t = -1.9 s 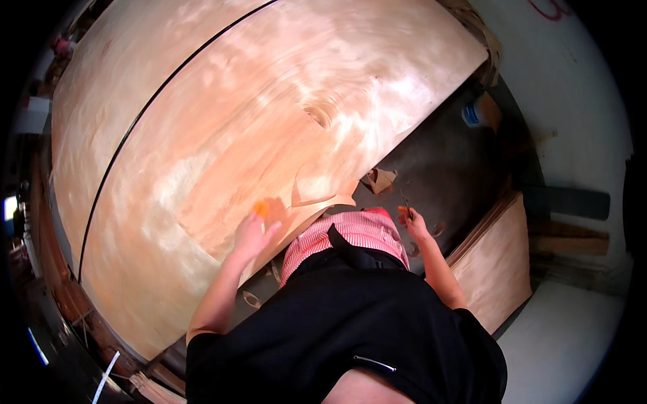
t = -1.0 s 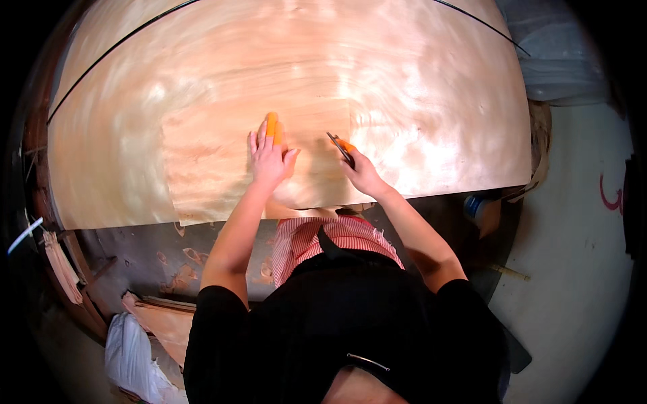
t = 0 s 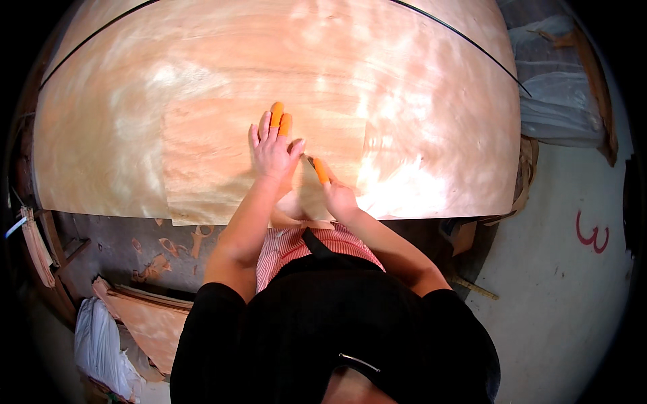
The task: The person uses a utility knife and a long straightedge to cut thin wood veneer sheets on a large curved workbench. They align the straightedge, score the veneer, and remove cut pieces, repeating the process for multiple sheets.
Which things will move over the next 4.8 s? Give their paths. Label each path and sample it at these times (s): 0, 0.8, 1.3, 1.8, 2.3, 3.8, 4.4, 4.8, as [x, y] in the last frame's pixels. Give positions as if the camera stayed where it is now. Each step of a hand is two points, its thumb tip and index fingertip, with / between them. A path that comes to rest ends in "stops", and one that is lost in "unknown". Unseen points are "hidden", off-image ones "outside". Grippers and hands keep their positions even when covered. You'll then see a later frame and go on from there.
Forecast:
dark utility knife: [316, 169] [325, 131] [349, 127] [357, 181] [370, 114] [298, 271] [254, 293] [217, 276]
small veneer sheet with cutouts: [253, 165] [249, 160] [255, 161] [267, 164] [261, 154] [213, 201] [119, 187] [118, 143]
left hand: [298, 139]/[288, 118] [303, 143]/[288, 118] [314, 144]/[308, 122] [321, 148]/[323, 125] [320, 146]/[323, 126] [156, 174]/[158, 169] [76, 196]/[78, 191] [84, 162]/[86, 159]
right hand: [329, 187]/[325, 169] [354, 125]/[345, 125] [375, 135]/[365, 128] [359, 202]/[363, 189] [365, 129]/[371, 116] [295, 273]/[297, 268] [252, 297]/[251, 289] [214, 281]/[214, 273]

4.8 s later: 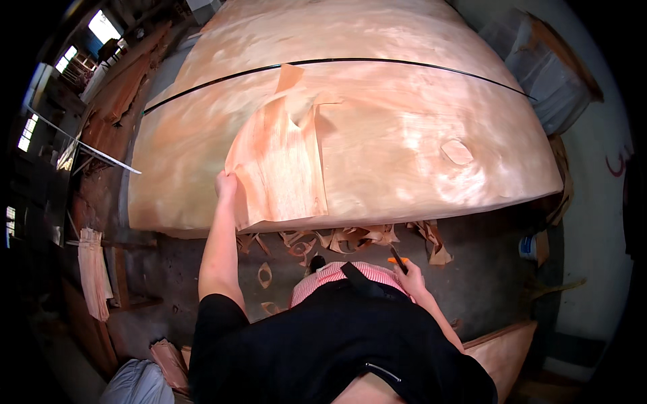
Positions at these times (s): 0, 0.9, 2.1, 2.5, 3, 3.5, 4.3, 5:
dark utility knife: [399, 261] [356, 233] [361, 230] [406, 221] [453, 230] [491, 203] [473, 172] [458, 149]
white tape strip: [106, 157] [100, 171] [209, 170] [396, 216] [445, 231] [477, 197] [468, 170] [452, 148]
left hand: [232, 173]/[231, 173] [101, 168]/[103, 160] [220, 173]/[217, 170] [383, 197]/[396, 194] [439, 227]/[440, 212] [463, 177]/[460, 162] [465, 182]/[465, 165] [449, 169]/[447, 152]
right hand: [396, 267]/[394, 261] [351, 238]/[352, 238] [356, 236]/[356, 233] [394, 228]/[394, 216] [447, 238]/[443, 239] [483, 205]/[480, 207] [468, 175]/[466, 179] [457, 154]/[454, 159]

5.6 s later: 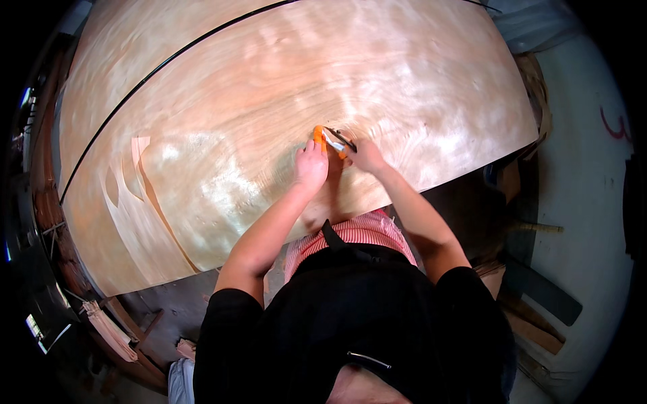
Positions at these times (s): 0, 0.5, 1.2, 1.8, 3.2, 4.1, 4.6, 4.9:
dark utility knife: [342, 139] [358, 173] [313, 148] [375, 211] hidden [144, 307] [103, 269] [108, 265]
small veneer sheet with cutouts: [147, 222] [147, 222] [147, 222] [147, 222] [202, 325] [143, 356] [121, 349] [111, 340]
white tape strip: [333, 141] [347, 178] hidden hidden hidden hidden hidden hidden
left hand: [322, 157]/[319, 151] [344, 198]/[339, 178] [306, 180]/[295, 155] [253, 199]/[235, 182] [208, 349]/[209, 346] [155, 375]/[155, 373] [129, 367]/[129, 365] [117, 359]/[117, 358]
right hand: [345, 151]/[348, 156] [350, 184]/[351, 190] [304, 155]/[308, 165] [369, 219]/[370, 224] [283, 324]/[286, 307] [146, 308]/[143, 306] [104, 269]/[100, 265] [109, 267]/[105, 260]

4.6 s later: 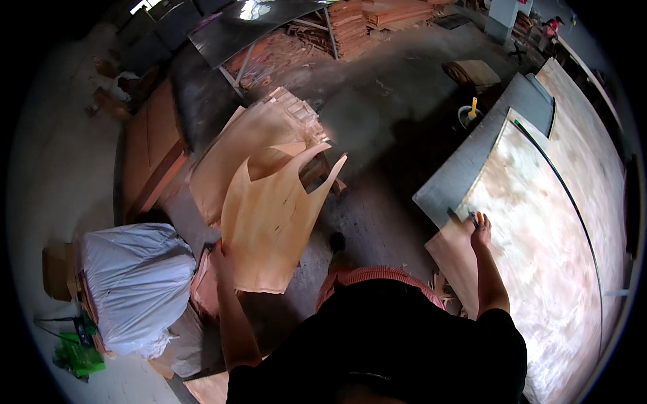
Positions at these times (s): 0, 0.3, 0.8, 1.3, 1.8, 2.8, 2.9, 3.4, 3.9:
dark utility knife: [473, 219] [472, 226] [468, 228] [466, 230] [464, 245] [517, 156] [506, 125] [519, 134] [490, 216]
small veneer sheet with cutouts: [269, 222] [250, 168] [342, 12] hidden hidden hidden hidden hidden hidden
large veneer sheet: [546, 237] [546, 237] [546, 237] [546, 237] [546, 237] [546, 237] [546, 237] [563, 161] [559, 220]
long black rod: [569, 194] [569, 194] [569, 194] [569, 194] [569, 194] [550, 195] [543, 189] [543, 192] [471, 154]
left hand: [225, 244]/[224, 240] [202, 180]/[201, 176] outside/[316, 12] outside outside [495, 128]/[501, 128] [483, 122]/[488, 123] [463, 121]/[461, 125] [459, 132]/[454, 132]
right hand: [479, 226]/[478, 215] [473, 230]/[481, 222] [466, 233]/[478, 229] [462, 229]/[475, 230] [462, 240]/[464, 247] [514, 159]/[523, 155] [512, 134]/[516, 129] [518, 132]/[518, 134] [487, 209]/[484, 207]

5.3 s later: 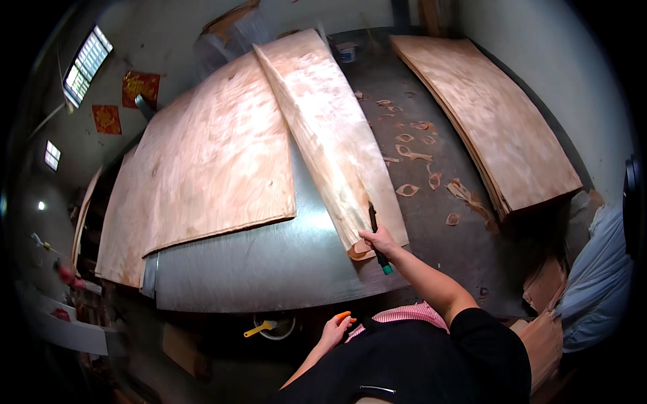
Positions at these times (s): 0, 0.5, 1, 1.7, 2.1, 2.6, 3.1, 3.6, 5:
dark utility knife: [373, 219] [503, 202] [552, 185] [582, 171] [591, 175] [589, 165] [583, 169] [582, 176] [572, 190]
large veneer sheet: [329, 136] [400, 130] [450, 119] [491, 121] [508, 123] [508, 122] [501, 130] [503, 154] [504, 192]
long black rod: [382, 260] [498, 242] [552, 216] [585, 193] [595, 195] [594, 182] [589, 183] [588, 190] [577, 197]
left hand: [349, 317]/[350, 312] [436, 259]/[433, 258] [457, 223]/[456, 233] [489, 202]/[493, 200] [520, 196]/[520, 195] [528, 190]/[527, 190] [532, 189]/[531, 192] [527, 209]/[525, 211] [522, 214]/[519, 214]
right hand: [361, 231]/[366, 236] [492, 211]/[495, 218] [545, 192]/[545, 193] [578, 174]/[579, 177] [588, 179]/[589, 181] [586, 169]/[587, 171] [581, 171]/[582, 173] [581, 179]/[582, 176] [571, 192]/[572, 190]

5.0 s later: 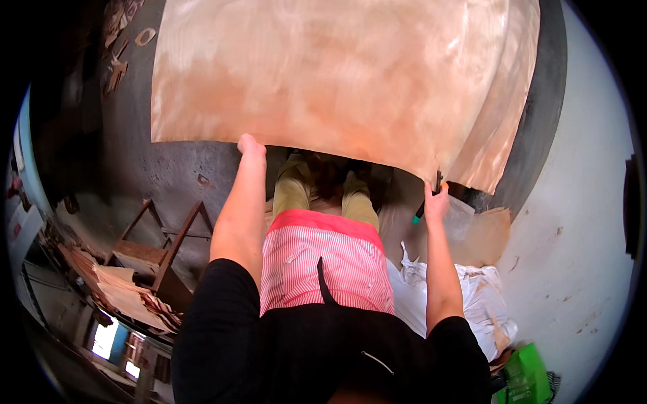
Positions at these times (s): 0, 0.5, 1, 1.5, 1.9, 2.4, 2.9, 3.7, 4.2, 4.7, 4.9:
dark utility knife: [438, 183] [437, 249] hidden hidden hidden hidden hidden hidden hidden hidden hidden
large veneer sheet: [329, 56] [354, 70] outside stops
long black rod: [420, 212] [447, 223] [510, 183] [523, 90] [452, 14] [282, 140] [275, 164] [273, 145] [171, 141] [165, 173] [161, 176]
right hand: [429, 183]/[443, 184] [431, 241]/[430, 247] [448, 287]/[448, 293] [418, 271]/[419, 274] [376, 275]/[384, 273] [321, 344]/[328, 342] [302, 388]/[306, 387] [318, 384]/[325, 382] [352, 372]/[358, 370] [341, 344]/[351, 341] [333, 344]/[342, 341]

